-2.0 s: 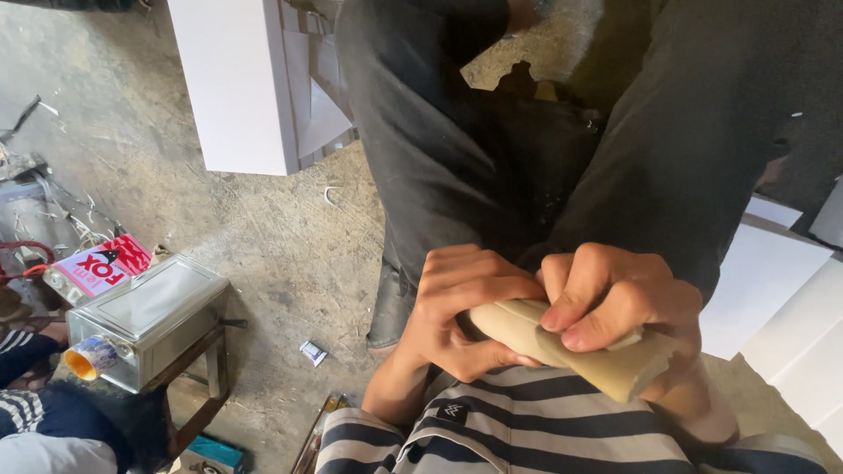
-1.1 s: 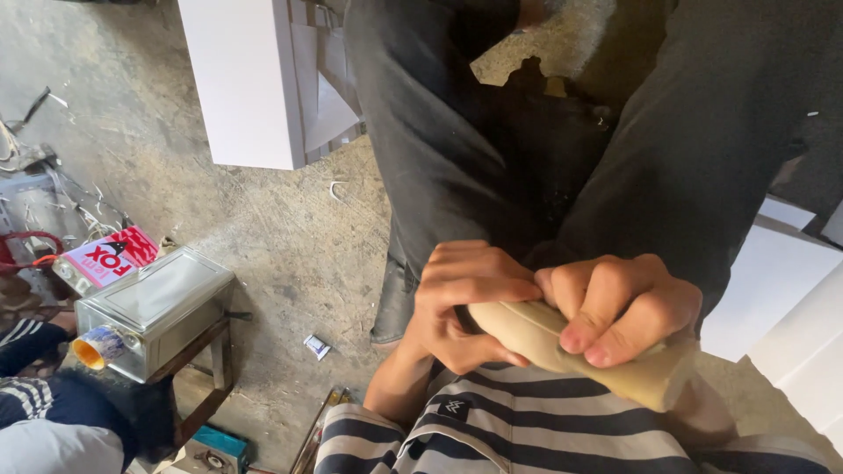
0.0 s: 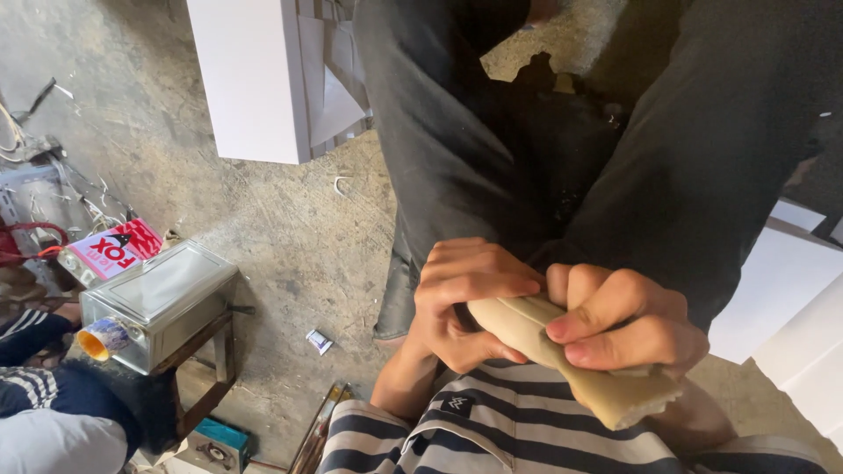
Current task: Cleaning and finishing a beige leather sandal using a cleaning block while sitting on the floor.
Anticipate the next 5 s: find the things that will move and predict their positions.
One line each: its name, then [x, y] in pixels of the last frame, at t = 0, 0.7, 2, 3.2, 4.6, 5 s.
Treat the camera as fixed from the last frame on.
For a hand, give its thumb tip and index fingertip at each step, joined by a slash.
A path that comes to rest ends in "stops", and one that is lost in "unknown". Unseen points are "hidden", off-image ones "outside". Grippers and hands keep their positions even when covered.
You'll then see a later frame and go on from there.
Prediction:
beige leather sandal: [514, 325] [522, 323] [529, 268] [531, 257] [511, 236] [535, 278]
tan folded rubber cleaning block: [622, 394] [672, 341] [622, 327] [687, 347] [677, 210] [689, 209]
left hand: [531, 362]/[532, 292] [522, 359]/[526, 288] [555, 291]/[535, 230] [541, 274]/[517, 222] [444, 182]/[500, 164] [459, 213]/[513, 214]
right hand: [573, 385]/[581, 366] [624, 337]/[649, 325] [577, 295]/[611, 300] [609, 270]/[657, 313] [662, 227]/[670, 186] [663, 225]/[676, 184]

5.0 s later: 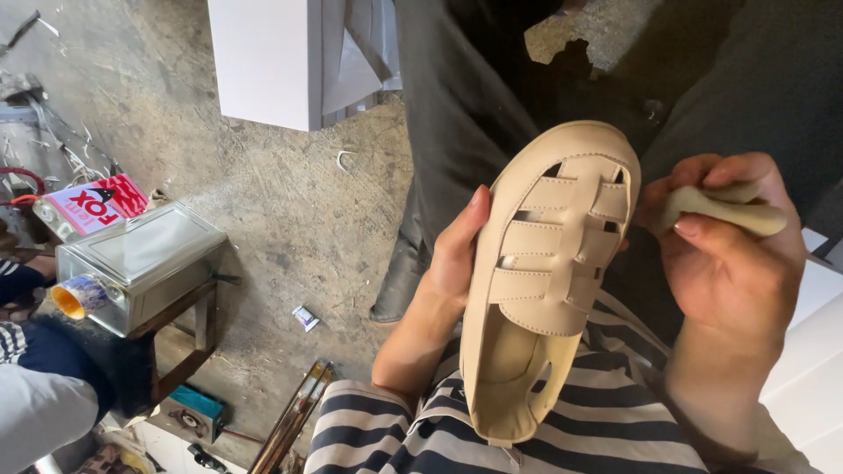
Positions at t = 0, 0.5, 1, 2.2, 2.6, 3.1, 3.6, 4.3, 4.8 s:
beige leather sandal: [547, 270] [555, 283] [569, 317] [577, 298] [555, 278] [549, 260] [571, 259] [563, 287] [556, 284]
tan folded rubber cleaning block: [722, 211] [744, 223] [673, 287] [800, 249] [604, 346] [785, 295] [780, 269] [613, 284] [610, 300]
left hand: [476, 197]/[529, 203] [488, 211]/[545, 218] [548, 262]/[602, 190] [531, 242]/[581, 191] [513, 218]/[556, 171] [480, 182]/[533, 184] [551, 196]/[570, 137] [569, 207]/[605, 171] [557, 214]/[595, 178]
right hand: [690, 225]/[712, 184] [713, 234]/[744, 192] [642, 225]/[684, 239] [774, 245]/[820, 221] [591, 347]/[595, 331] [783, 301]/[808, 276] [774, 272]/[796, 243] [590, 287]/[574, 288] [586, 292]/[589, 281]

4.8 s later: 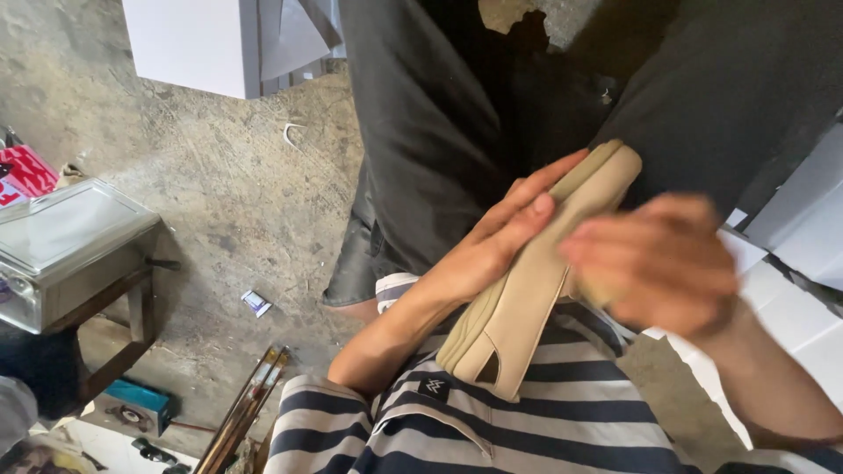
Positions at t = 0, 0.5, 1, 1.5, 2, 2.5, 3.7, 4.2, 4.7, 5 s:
beige leather sandal: [543, 270] [539, 265] [537, 275] [545, 274] [522, 230] [519, 248] [475, 192] [502, 217] [589, 231] [574, 221]
tan folded rubber cleaning block: [595, 284] [589, 279] [583, 273] [598, 260] [663, 192] [551, 272] [645, 233] [743, 130] [715, 125] [764, 114]
left hand: [547, 197]/[582, 157] [543, 195]/[582, 166] [548, 190]/[588, 161] [553, 203]/[580, 166] [514, 140]/[547, 121] [524, 151]/[553, 131] [480, 133]/[561, 97] [507, 159]/[580, 147] [532, 233]/[554, 192] [501, 255]/[552, 187]
right hand: [571, 276]/[574, 265] [522, 351]/[510, 353] [547, 296]/[535, 287] [600, 227]/[589, 226] [655, 190]/[661, 169] [539, 273]/[523, 257] [629, 233]/[643, 210] [708, 164]/[752, 135] [723, 156]/[721, 109] [769, 147]/[795, 99]

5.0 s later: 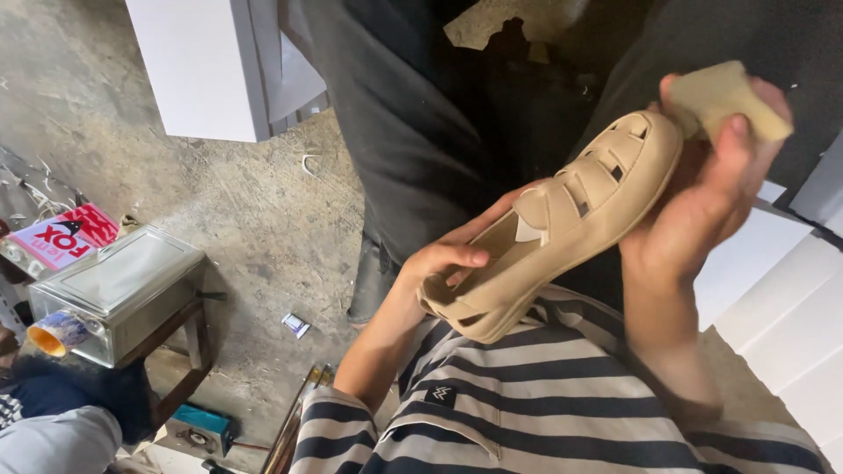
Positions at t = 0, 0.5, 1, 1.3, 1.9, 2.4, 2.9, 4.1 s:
beige leather sandal: [556, 224] [557, 213] [540, 174] [544, 148] [541, 205] [540, 242] [531, 260] [514, 211]
tan folded rubber cleaning block: [724, 100] [629, 238] [512, 350] [500, 314] [789, 192] [578, 324] [643, 289] [569, 248]
left hand: [482, 265]/[535, 191] [482, 215]/[529, 197] [484, 178]/[520, 155] [490, 165]/[522, 138] [474, 209]/[522, 172] [500, 304]/[531, 200] [483, 316]/[520, 211] [483, 256]/[509, 198]
right hand: [733, 133]/[754, 81] [620, 253]/[624, 223] [525, 359]/[511, 328] [507, 315]/[490, 297] [760, 238]/[779, 202] [562, 283]/[559, 296] [624, 227]/[626, 242] [559, 283]/[546, 256]

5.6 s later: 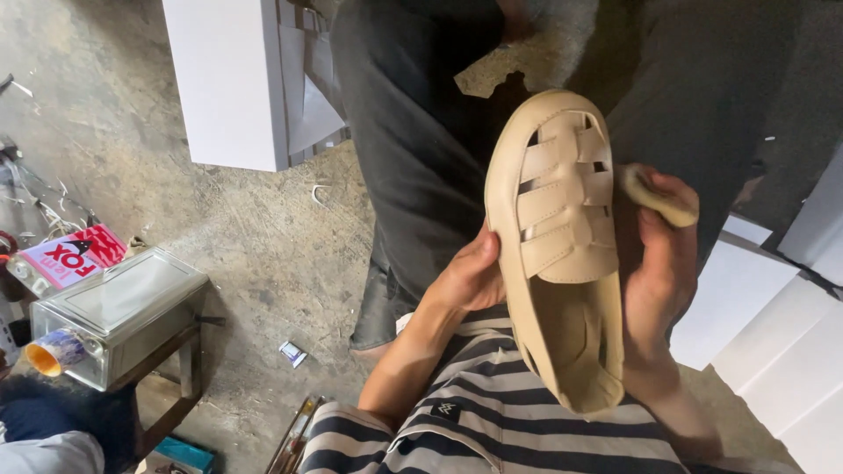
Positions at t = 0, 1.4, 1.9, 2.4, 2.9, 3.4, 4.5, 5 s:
beige leather sandal: [556, 250] [534, 230] [528, 230] [484, 176] [468, 176] [483, 199] stops
tan folded rubber cleaning block: [655, 196] [506, 289] [540, 293] [501, 257] [519, 319] [640, 253] [559, 355] [594, 302]
left hand: [494, 242]/[529, 204] [484, 208]/[520, 167] [482, 197]/[515, 170] [432, 177]/[450, 139] [416, 179]/[441, 140] [413, 181]/[503, 176] [465, 200]/[537, 195] [474, 186]/[525, 219]
right hand: [650, 221]/[647, 177] [532, 320]/[507, 307] [539, 309]/[506, 285] [510, 304]/[490, 275] [524, 314]/[497, 297] [643, 261]/[634, 241] [568, 363]/[549, 348] [588, 301]/[579, 286]

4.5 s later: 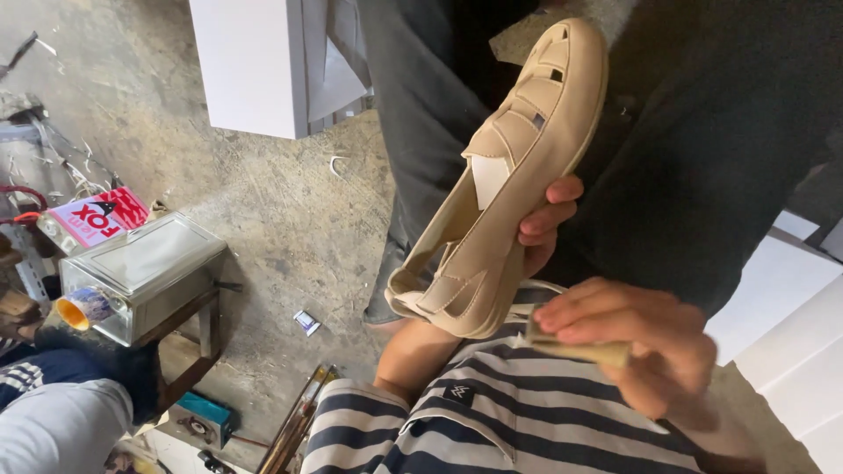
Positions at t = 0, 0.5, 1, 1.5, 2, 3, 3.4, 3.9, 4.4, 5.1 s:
beige leather sandal: [507, 182] [504, 177] [504, 163] [442, 152] [434, 141] [474, 128] [460, 133] [457, 135] stops
tan folded rubber cleaning block: [577, 349] [618, 295] [542, 343] [606, 192] [601, 172] [581, 159] [532, 91] [504, 108] [492, 114] [497, 124]
left hand: [484, 180]/[563, 178] [493, 166]/[548, 204] [533, 125]/[605, 108] [392, 133]/[410, 112] [420, 197]/[380, 158] [479, 225]/[413, 144] [473, 229]/[435, 180] [454, 152]/[458, 135] [452, 156]/[454, 151] [461, 162]/[454, 150]
right hand: [585, 357]/[566, 340] [611, 294]/[603, 277] [550, 340]/[522, 327] [622, 206]/[610, 175] [616, 181]/[604, 152] [588, 169]/[585, 135] [539, 104]/[538, 69] [500, 108]/[512, 77] [472, 118]/[478, 99] [477, 135]/[472, 119]

